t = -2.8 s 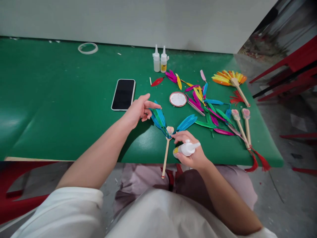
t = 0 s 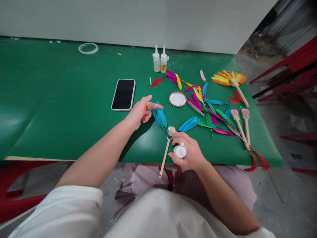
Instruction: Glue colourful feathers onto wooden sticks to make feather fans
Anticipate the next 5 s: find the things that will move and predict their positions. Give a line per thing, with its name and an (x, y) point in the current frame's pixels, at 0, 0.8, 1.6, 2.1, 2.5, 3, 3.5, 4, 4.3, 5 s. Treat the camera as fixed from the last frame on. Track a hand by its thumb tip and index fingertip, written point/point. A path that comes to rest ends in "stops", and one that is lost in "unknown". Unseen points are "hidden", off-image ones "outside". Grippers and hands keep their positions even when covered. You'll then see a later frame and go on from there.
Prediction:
white glue bottle with yellow label: (180, 151) (177, 151) (177, 151) (174, 152) (172, 151) (180, 152) (175, 153) stops
left hand: (152, 96)/(162, 109) (156, 97)/(162, 105) (161, 96)/(164, 106) (164, 96)/(165, 107) (164, 97)/(166, 107) (163, 96)/(166, 107) (163, 97)/(166, 107) (161, 95)/(165, 106) (159, 93)/(164, 100) (164, 99)/(165, 111)

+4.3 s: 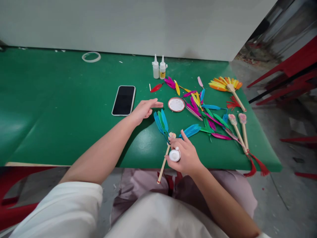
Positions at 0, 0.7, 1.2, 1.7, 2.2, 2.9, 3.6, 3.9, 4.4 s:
white glue bottle with yellow label: (174, 155) (173, 157) (173, 157) (181, 157) (175, 155) (173, 153) (174, 154) (177, 153) (185, 156)
left hand: (158, 99)/(163, 105) (163, 105)/(164, 116) (163, 105)/(165, 116) (163, 105)/(165, 116) (163, 105)/(165, 116) (162, 103)/(165, 114) stops

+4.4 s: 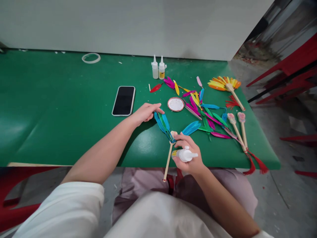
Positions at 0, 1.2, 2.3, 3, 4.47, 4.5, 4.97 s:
white glue bottle with yellow label: (184, 155) (178, 150) (292, 123) (288, 121) (275, 118) stops
blue feather: (224, 118) (224, 118) (224, 118) (224, 118) (224, 118) (224, 118) (233, 110)
left hand: (161, 104)/(163, 113) (161, 103)/(164, 114) (216, 112)/(211, 113) (206, 104)/(212, 103) (207, 105)/(207, 105) (208, 106)/(208, 105) (214, 90)/(210, 91)
right hand: (172, 157)/(174, 149) (168, 152)/(172, 148) (273, 115)/(272, 118) (272, 115)/(270, 117) (263, 113)/(260, 115) (263, 113)/(259, 115) (265, 113)/(261, 116)

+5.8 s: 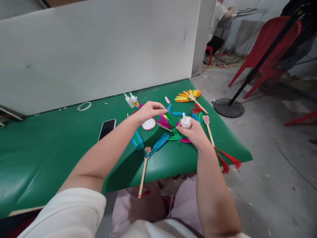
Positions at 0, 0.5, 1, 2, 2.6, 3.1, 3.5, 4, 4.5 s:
white glue bottle with yellow label: (186, 122) (166, 125) (160, 129) (161, 151) (160, 155) (161, 155) (177, 144) (154, 163) (154, 162)
green feather: (169, 121) (149, 137) (139, 138) (132, 139) (133, 141) (134, 141) (134, 132) stops
left hand: (168, 112)/(166, 113) (156, 126)/(152, 128) (148, 128)/(143, 130) (140, 132)/(138, 134) (142, 134)/(139, 136) (142, 133)/(139, 135) (138, 126)/(137, 129) (134, 126)/(135, 121) (141, 136)/(143, 126)
right hand: (178, 126)/(181, 126) (157, 131)/(161, 129) (153, 134)/(158, 132) (156, 154)/(154, 151) (155, 158)/(153, 155) (157, 158)/(153, 155) (166, 143)/(169, 142) (149, 164)/(147, 161) (151, 164)/(147, 161)

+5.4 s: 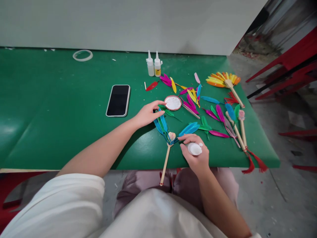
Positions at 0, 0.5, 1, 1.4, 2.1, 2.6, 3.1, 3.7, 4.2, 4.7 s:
white glue bottle with yellow label: (194, 149) (238, 142) (234, 129) (222, 130) (203, 134) (178, 152) (173, 153) (172, 152) (196, 145) (215, 141)
wooden stick fan with blue and green feathers: (169, 145) (169, 145) (166, 140) (166, 140) (166, 140) (167, 140) (167, 140) (168, 138) (171, 135) (171, 135)
green feather: (204, 128) (204, 128) (204, 128) (209, 121) (180, 106) (178, 116) (178, 117) (181, 119) (179, 107) (188, 157)
left hand: (164, 113)/(167, 105) (164, 112)/(166, 104) (158, 106)/(159, 101) (157, 103)/(158, 101) (178, 106)/(178, 82) (180, 115)/(191, 99) (180, 117)/(192, 104) (182, 120)/(192, 107) (180, 108)/(179, 108) (175, 175)/(181, 175)
right hand: (181, 146)/(185, 145) (219, 131)/(225, 134) (222, 128)/(225, 127) (217, 132)/(218, 128) (191, 129)/(195, 130) (173, 147)/(172, 147) (169, 149)/(167, 147) (168, 150)/(166, 147) (182, 142)/(185, 142) (205, 136)/(208, 134)

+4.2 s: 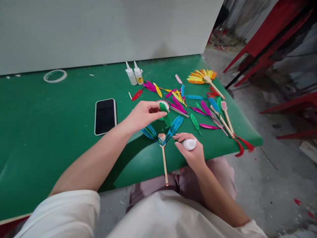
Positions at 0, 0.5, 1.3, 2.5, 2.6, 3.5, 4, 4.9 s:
white glue bottle with yellow label: (189, 144) (205, 137) (224, 136) (243, 149) (244, 145) (261, 155) (268, 153) (273, 158)
green feather: (165, 114) (178, 165) (178, 190) (182, 193) (183, 196) (182, 189) (187, 178) (188, 174)
left hand: (168, 113)/(166, 113) (172, 182)/(179, 179) (171, 194)/(187, 191) (183, 197)/(190, 192) (183, 200)/(193, 193) (182, 193)/(192, 186) (185, 195)/(192, 185) (183, 190)/(192, 182)
right hand: (176, 144)/(179, 143) (195, 134)/(197, 131) (227, 135)/(223, 121) (217, 139)/(216, 125) (216, 137)/(212, 125) (250, 146)/(238, 145) (242, 144)/(236, 141) (243, 142)/(248, 147)

